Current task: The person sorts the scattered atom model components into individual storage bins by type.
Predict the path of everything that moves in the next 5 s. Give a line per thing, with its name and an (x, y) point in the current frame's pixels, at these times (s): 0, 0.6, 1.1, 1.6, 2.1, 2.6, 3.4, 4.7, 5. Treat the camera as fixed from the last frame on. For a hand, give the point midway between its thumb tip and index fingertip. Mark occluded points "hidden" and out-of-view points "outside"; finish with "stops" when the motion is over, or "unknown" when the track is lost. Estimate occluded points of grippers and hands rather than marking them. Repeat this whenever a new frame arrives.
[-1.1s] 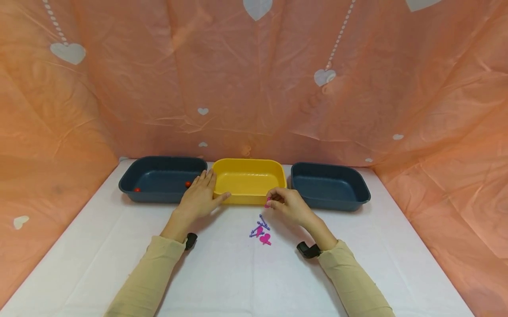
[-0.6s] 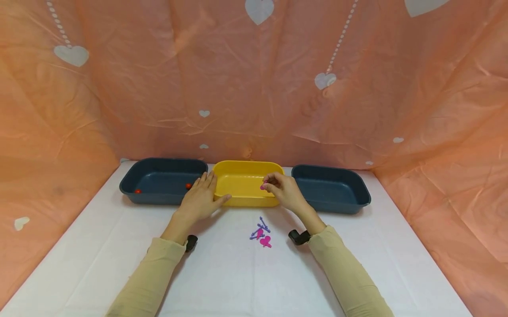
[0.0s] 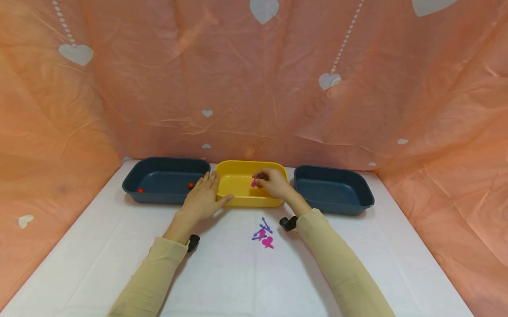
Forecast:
small pink teardrop piece: (269, 240) (269, 240) (269, 240) (269, 240) (269, 240) (269, 241) (270, 238) (267, 185) (262, 183)
right hand: (251, 181) (250, 181) (258, 180) (262, 213) (265, 241) (265, 243) (268, 239) (265, 187) (260, 183)

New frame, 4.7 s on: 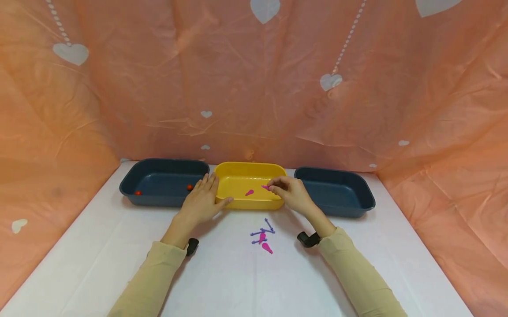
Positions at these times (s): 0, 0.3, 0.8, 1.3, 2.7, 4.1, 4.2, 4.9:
small pink teardrop piece: (268, 188) (262, 185) (256, 189) (256, 196) stops
right hand: (266, 189) (260, 184) (255, 187) (255, 186) (256, 231) (255, 242) (255, 242) (253, 231)

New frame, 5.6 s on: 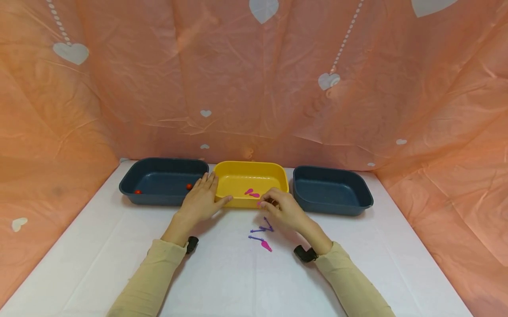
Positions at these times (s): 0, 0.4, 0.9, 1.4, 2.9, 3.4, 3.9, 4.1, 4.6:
small pink teardrop piece: (260, 205) (264, 186) (259, 179) (258, 181) (263, 191) stops
right hand: (258, 206) (259, 188) (255, 180) (254, 182) (260, 209) (259, 238) (259, 246) stops

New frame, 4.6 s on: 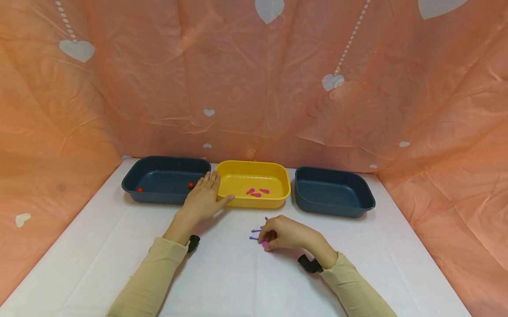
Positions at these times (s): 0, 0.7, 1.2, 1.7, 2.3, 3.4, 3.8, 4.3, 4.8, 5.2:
larger pink lobe piece: (266, 245) (267, 243) (265, 217) (264, 195) (260, 179) (250, 188) stops
right hand: (260, 248) (260, 245) (260, 218) (262, 195) (256, 178) (255, 178) (266, 173) (307, 170) (350, 183) (365, 194)

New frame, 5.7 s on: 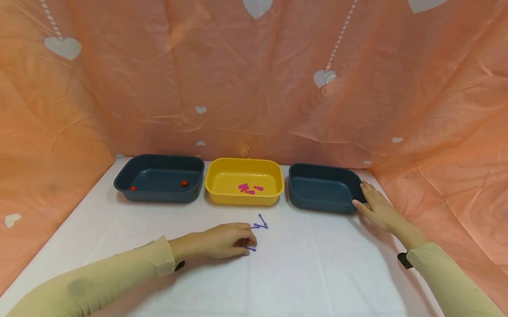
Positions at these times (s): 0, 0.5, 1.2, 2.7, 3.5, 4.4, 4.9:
purple bond stick: (248, 248) (249, 250) (257, 241) (307, 183) (314, 182) hidden hidden
left hand: (249, 252) (248, 253) (255, 246) (306, 186) (312, 185) (310, 191) (280, 211)

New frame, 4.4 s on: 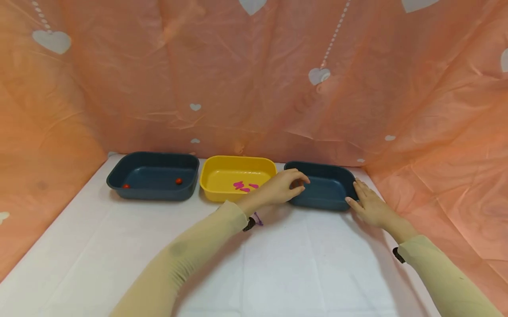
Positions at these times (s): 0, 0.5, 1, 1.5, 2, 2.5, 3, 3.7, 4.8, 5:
purple bond stick: (248, 225) (248, 225) (248, 225) (248, 225) (248, 229) (252, 228) (271, 206) (296, 183) hidden hidden
left hand: (304, 188) (275, 208) (246, 223) (244, 230) (243, 231) (248, 229) (264, 209) (292, 184) (302, 181) (301, 181)

